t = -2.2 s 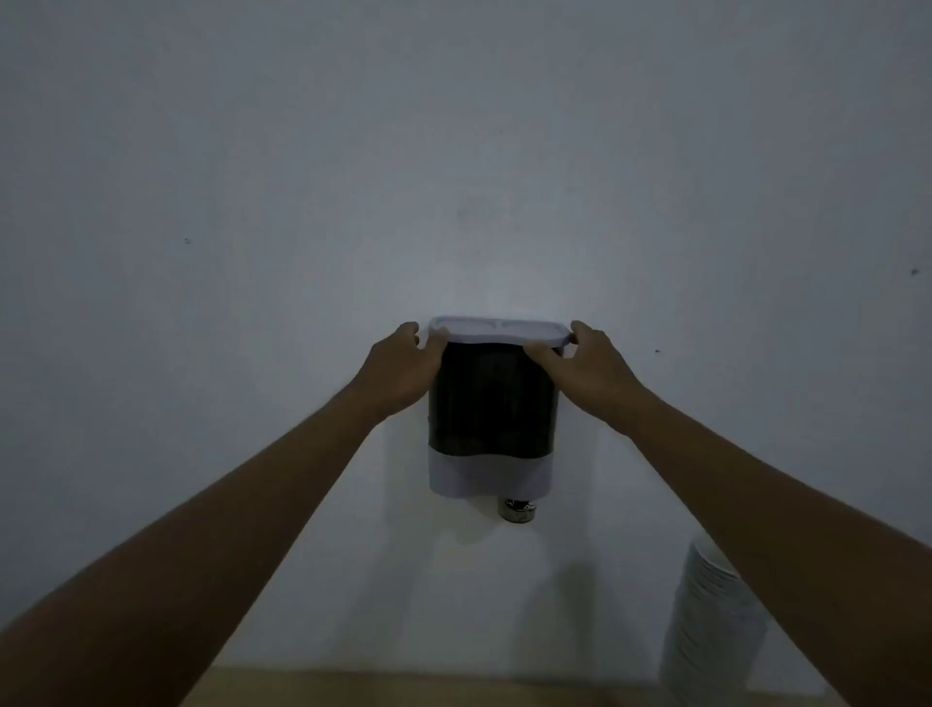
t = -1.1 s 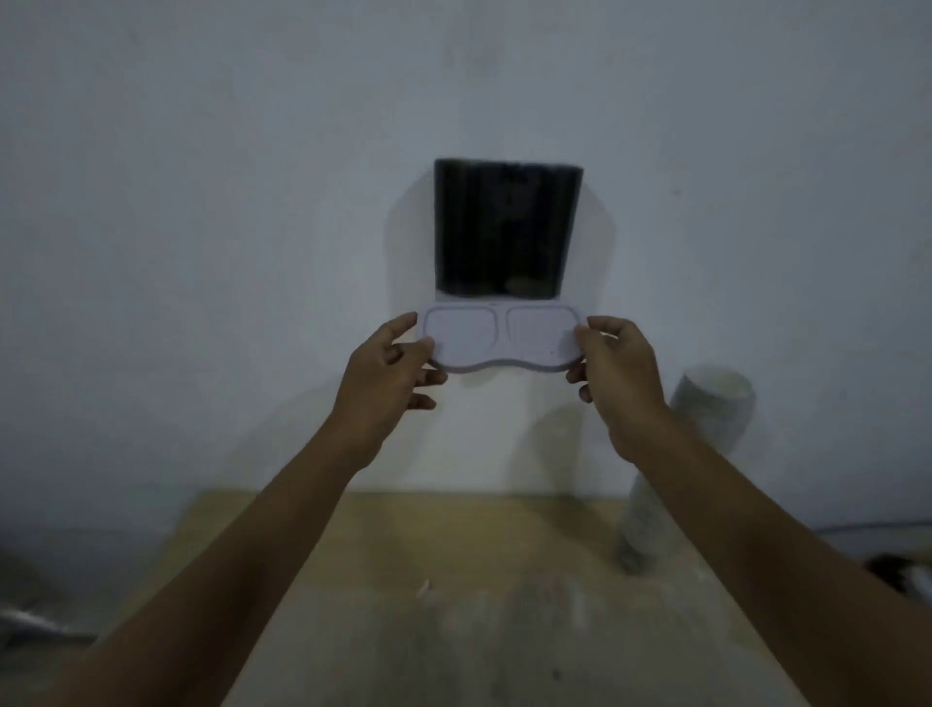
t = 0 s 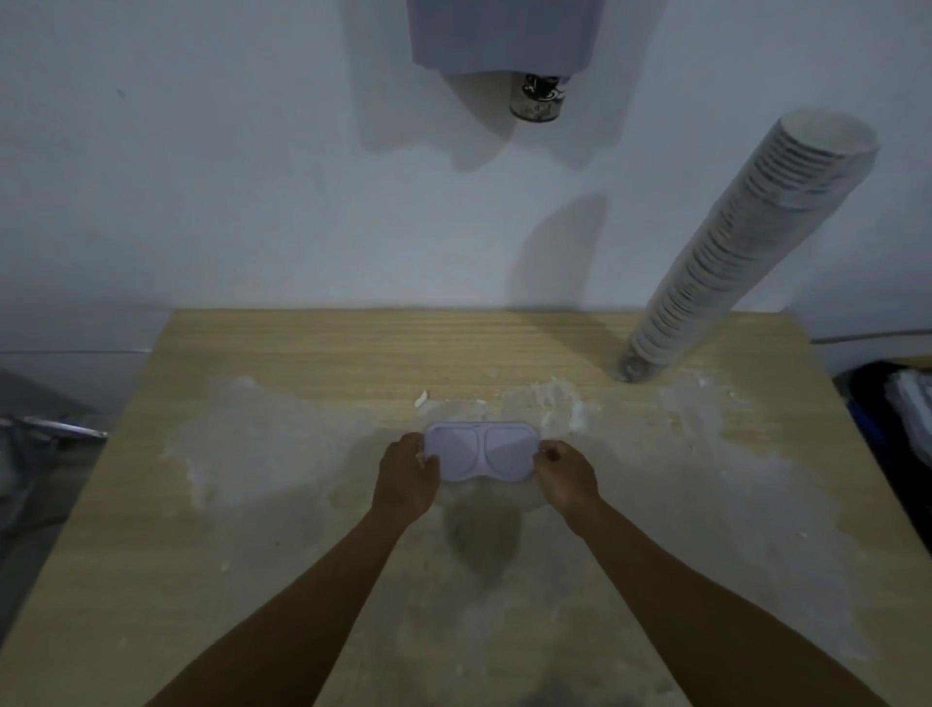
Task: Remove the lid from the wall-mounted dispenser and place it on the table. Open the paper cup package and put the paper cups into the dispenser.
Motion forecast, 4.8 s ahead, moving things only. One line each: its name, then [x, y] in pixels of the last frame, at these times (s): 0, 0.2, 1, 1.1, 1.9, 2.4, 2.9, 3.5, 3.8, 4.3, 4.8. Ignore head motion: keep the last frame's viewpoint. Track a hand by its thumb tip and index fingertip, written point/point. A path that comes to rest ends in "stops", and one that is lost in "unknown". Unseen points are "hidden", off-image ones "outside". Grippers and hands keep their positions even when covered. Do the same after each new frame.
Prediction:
lavender dispenser lid: [482, 450] [510, 450] stops
clear plastic cup sleeve: [735, 251] [735, 251] [738, 267] [739, 265] [732, 277] [744, 263] [745, 263] [722, 239] [712, 247] [685, 284] [686, 313]
stack of paper cups with dark brown base: [779, 197] [779, 197] [789, 187] [787, 185] [744, 227] [746, 223] [755, 221] [735, 220] [720, 217] [703, 227] [703, 226]
left hand: [434, 450]/[425, 440] [467, 419]/[461, 395] [865, 224]/[776, 122] [857, 216]/[820, 117] [810, 231]/[772, 154] [810, 234]/[768, 158] [819, 233]/[788, 153] [807, 227]/[743, 160] [759, 267]/[704, 211] [710, 350]/[652, 272] [777, 265]/[714, 204]
right hand: [542, 454]/[535, 450] [572, 434]/[569, 423] [837, 167]/[834, 129] [826, 179]/[805, 159] [852, 157]/[844, 157] outside [900, 91]/[837, 48] [840, 178]/[824, 143] [746, 254]/[766, 192] [694, 274]/[723, 231] [665, 308]/[684, 284]

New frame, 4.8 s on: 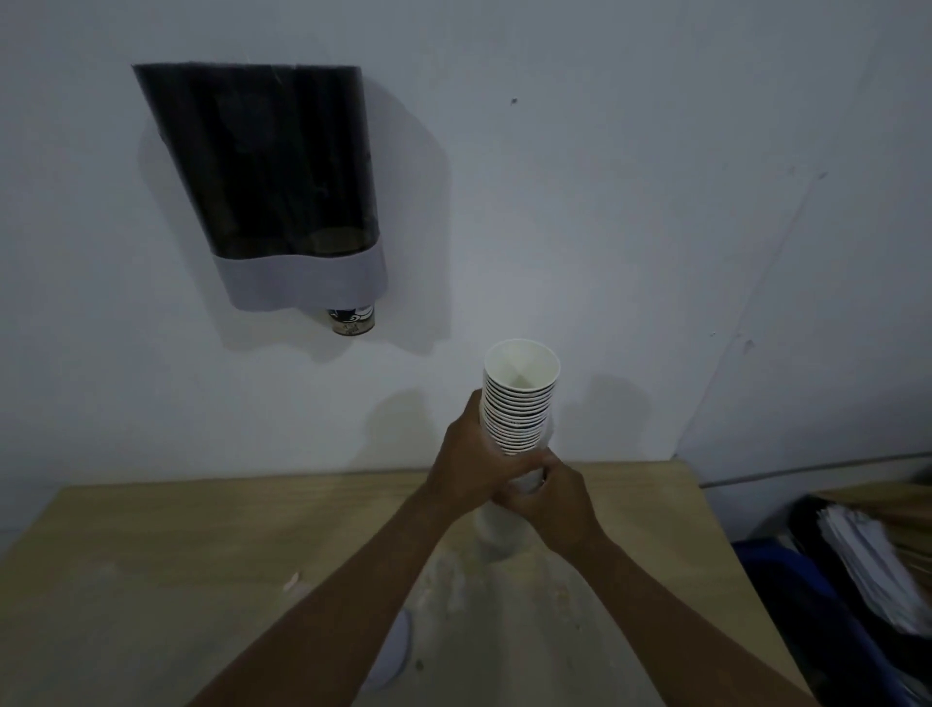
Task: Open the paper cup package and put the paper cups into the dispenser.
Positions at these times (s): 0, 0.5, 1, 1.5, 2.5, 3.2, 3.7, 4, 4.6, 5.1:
clear plastic cup sleeve: [510, 493] [505, 515] [503, 521] [503, 513] [484, 476] stops
stack of paper cups with dark brown base: [517, 408] [513, 418] [515, 411] [533, 371] [462, 294] outside outside outside [248, 231] [248, 231]
stack of paper cups with black COFFEE print: hidden hidden hidden [501, 517] [495, 492] stops
left hand: [554, 456]/[509, 395] [541, 484]/[500, 436] [537, 483]/[511, 440] [543, 490]/[519, 435] [496, 375]/[436, 299] outside outside outside [158, 41]/outside outside
right hand: [485, 490]/[512, 461] [495, 506]/[507, 467] [482, 484]/[510, 401] [505, 429]/[510, 372] [442, 277]/[461, 226] outside outside outside outside outside

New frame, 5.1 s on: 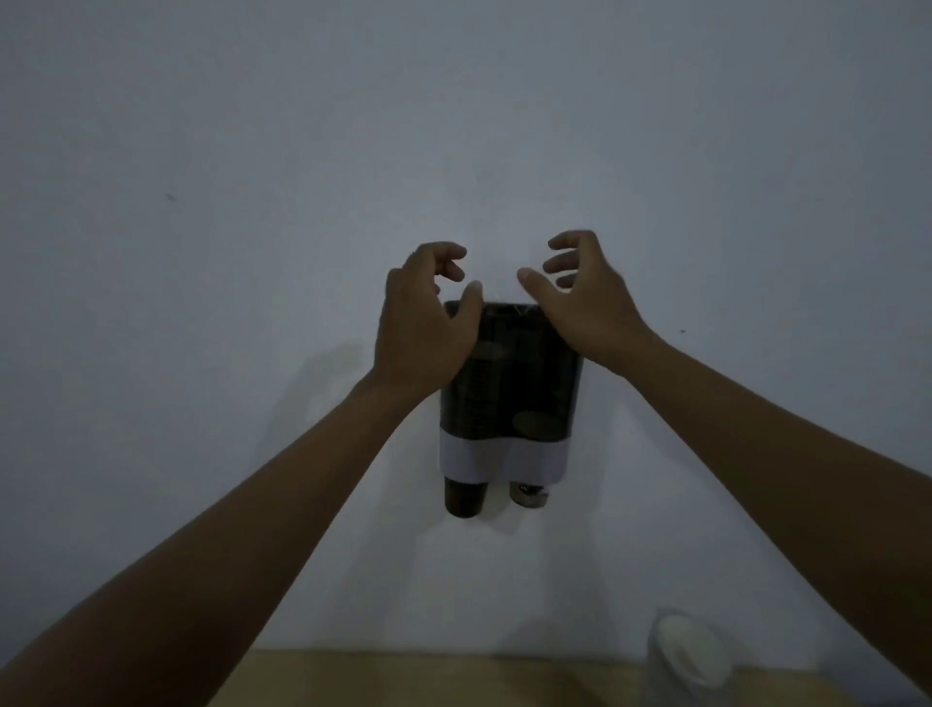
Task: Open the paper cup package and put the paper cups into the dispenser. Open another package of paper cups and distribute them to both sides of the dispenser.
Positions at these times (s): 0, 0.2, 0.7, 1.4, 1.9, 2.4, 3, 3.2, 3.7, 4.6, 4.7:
clear plastic cup sleeve: [687, 665] [687, 665] [700, 705] [723, 694] outside outside outside [667, 705] [656, 698] [634, 689] [613, 681]
stack of paper cups with black COFFEE print: [687, 671] [687, 671] outside [718, 694] outside outside outside outside [690, 703] outside outside
left hand: [477, 286]/[460, 254] [565, 422]/[569, 410] outside/[644, 633] [632, 683]/[565, 673] [559, 694]/outside [531, 702]/outside [558, 661]/[562, 675] [532, 647]/[543, 674] [558, 657]/[549, 662] [532, 634]/[548, 640] [515, 634]/[537, 637]
right hand: [521, 270]/[548, 247] [637, 336]/[654, 319] [727, 679]/[698, 650] [763, 667]/[784, 702] outside outside outside outside [839, 702]/[804, 691] outside outside

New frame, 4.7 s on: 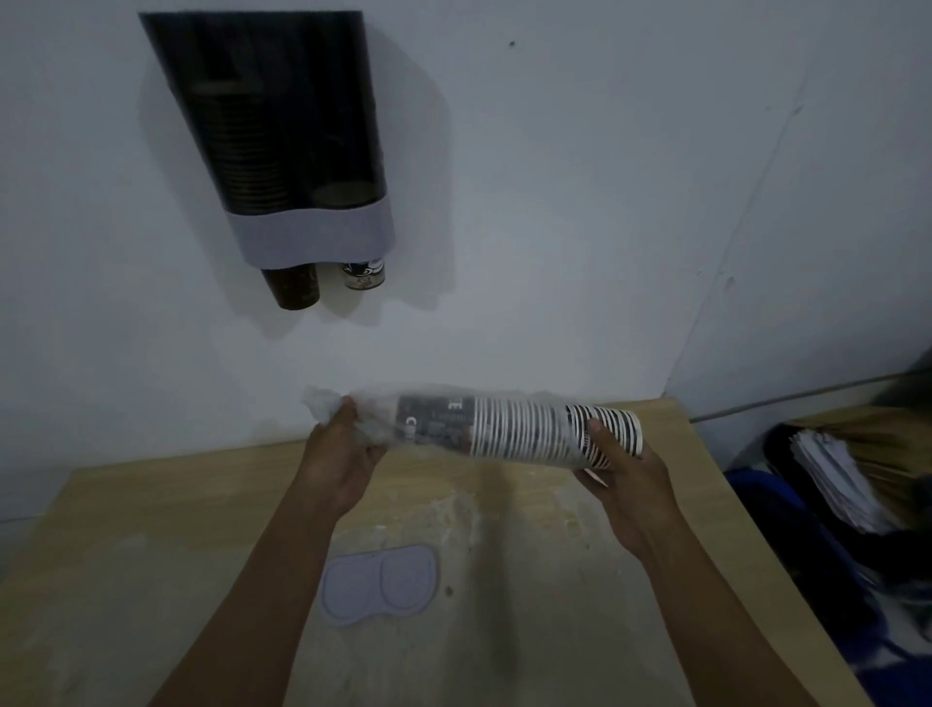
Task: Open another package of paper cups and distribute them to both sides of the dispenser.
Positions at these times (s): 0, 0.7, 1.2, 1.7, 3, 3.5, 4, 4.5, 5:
clear plastic cup sleeve: [444, 423] [433, 433] [401, 418] hidden hidden hidden hidden hidden hidden
stack of paper cups with black COFFEE print: [518, 430] [520, 436] [561, 431] [587, 431] [377, 362] [213, 314] [173, 242] [198, 258] [215, 264]
stack of paper cups with black teacup print: hidden hidden hidden hidden hidden outside outside outside [301, 135]
left hand: [356, 402]/[375, 400] [386, 386]/[390, 379] [348, 385]/[339, 386] [368, 412]/[303, 414] [365, 324]/[413, 352] [156, 190]/[274, 227] [77, 121]/[203, 153] [110, 148]/[222, 176] [132, 153]/[239, 186]
right hand: [591, 427]/[591, 418] [592, 431]/[592, 419] [630, 435]/[635, 426] [657, 435]/[659, 425] [359, 301]/[410, 257] outside outside outside outside

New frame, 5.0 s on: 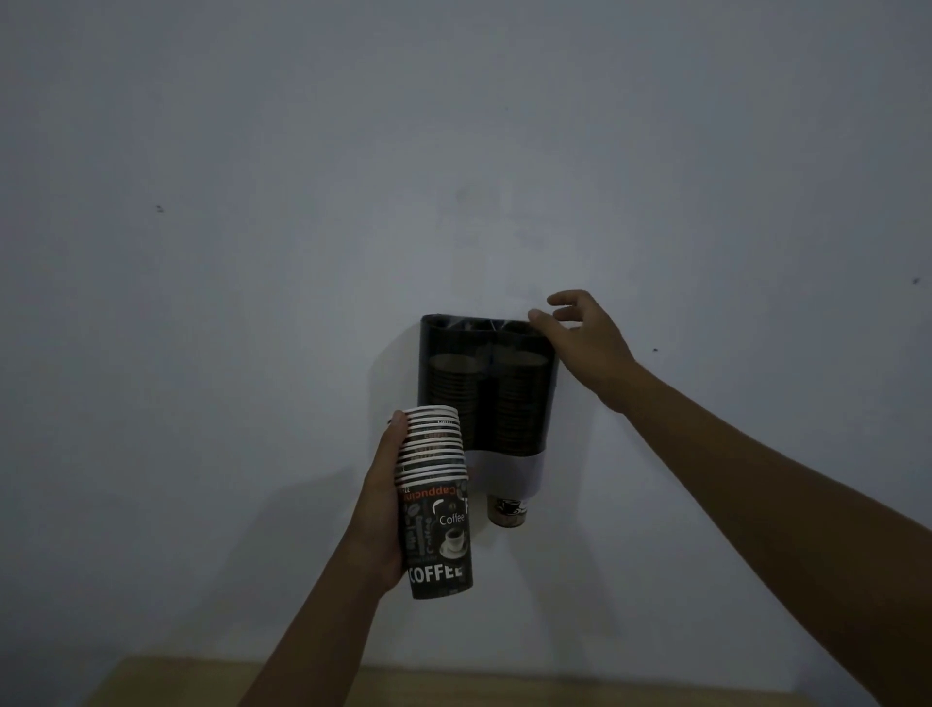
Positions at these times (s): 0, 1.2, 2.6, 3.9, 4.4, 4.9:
stack of paper cups with black COFFEE print: [434, 503] [426, 492] [420, 466] [437, 438] [432, 442] [445, 443]
short stack of pale patterned cups: hidden [488, 333] [459, 359] stops
short stack of pale printed cups: hidden hidden hidden [539, 277] [523, 356] [523, 356]
left hand: [411, 417]/[458, 437] [442, 416]/[445, 436] [412, 401]/[433, 413] [422, 367]/[463, 402] [445, 392]/[453, 394] [475, 416]/[436, 392]
right hand: [532, 309]/[545, 300] [516, 293]/[519, 316] [473, 316]/[468, 342] [543, 256]/[555, 263] [534, 301]/[520, 326] [528, 310]/[517, 312]

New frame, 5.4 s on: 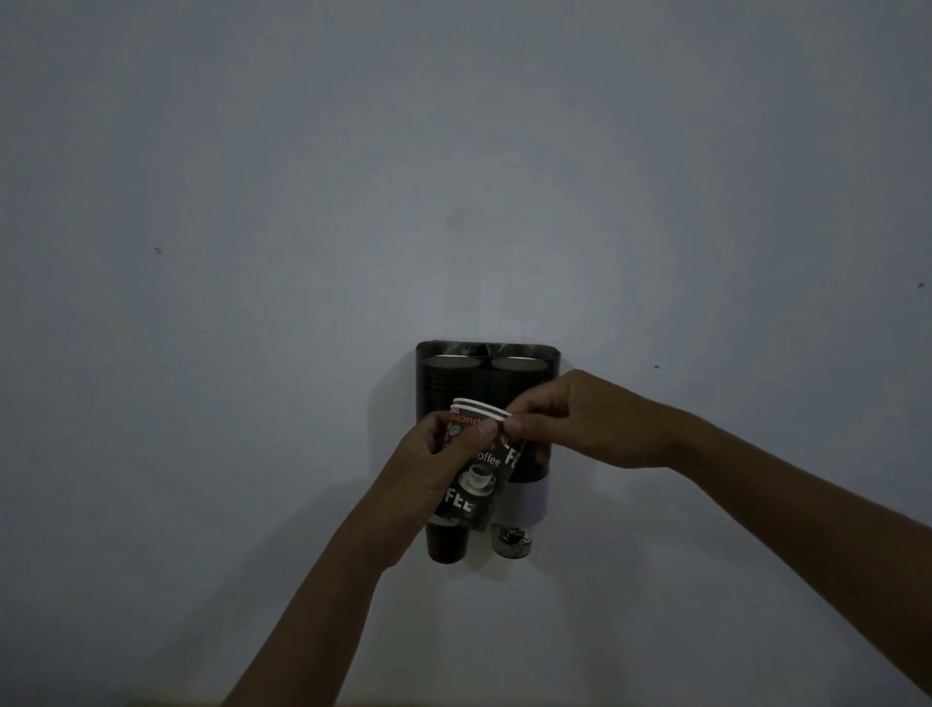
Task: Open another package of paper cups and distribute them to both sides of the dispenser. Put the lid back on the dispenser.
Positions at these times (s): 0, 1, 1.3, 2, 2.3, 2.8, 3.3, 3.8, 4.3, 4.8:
stack of paper cups with black COFFEE print: [475, 464] [446, 305] [458, 353] [455, 382] [455, 382] [455, 382] hidden hidden hidden hidden
single dark paper cup: hidden [528, 307] [525, 357] [523, 381] [523, 381] [523, 381] hidden hidden hidden hidden
left hand: [493, 424]/[489, 419] [462, 275]/[437, 266] [478, 341]/[463, 316] [448, 335]/[463, 317] [451, 337]/[457, 317] [416, 467]/[416, 456] outside outside outside outside
right hand: [505, 418]/[495, 435] [536, 273]/[538, 286] [521, 335]/[528, 342] [531, 343]/[531, 363] [529, 344]/[537, 370] [609, 424]/[605, 416] outside outside outside outside

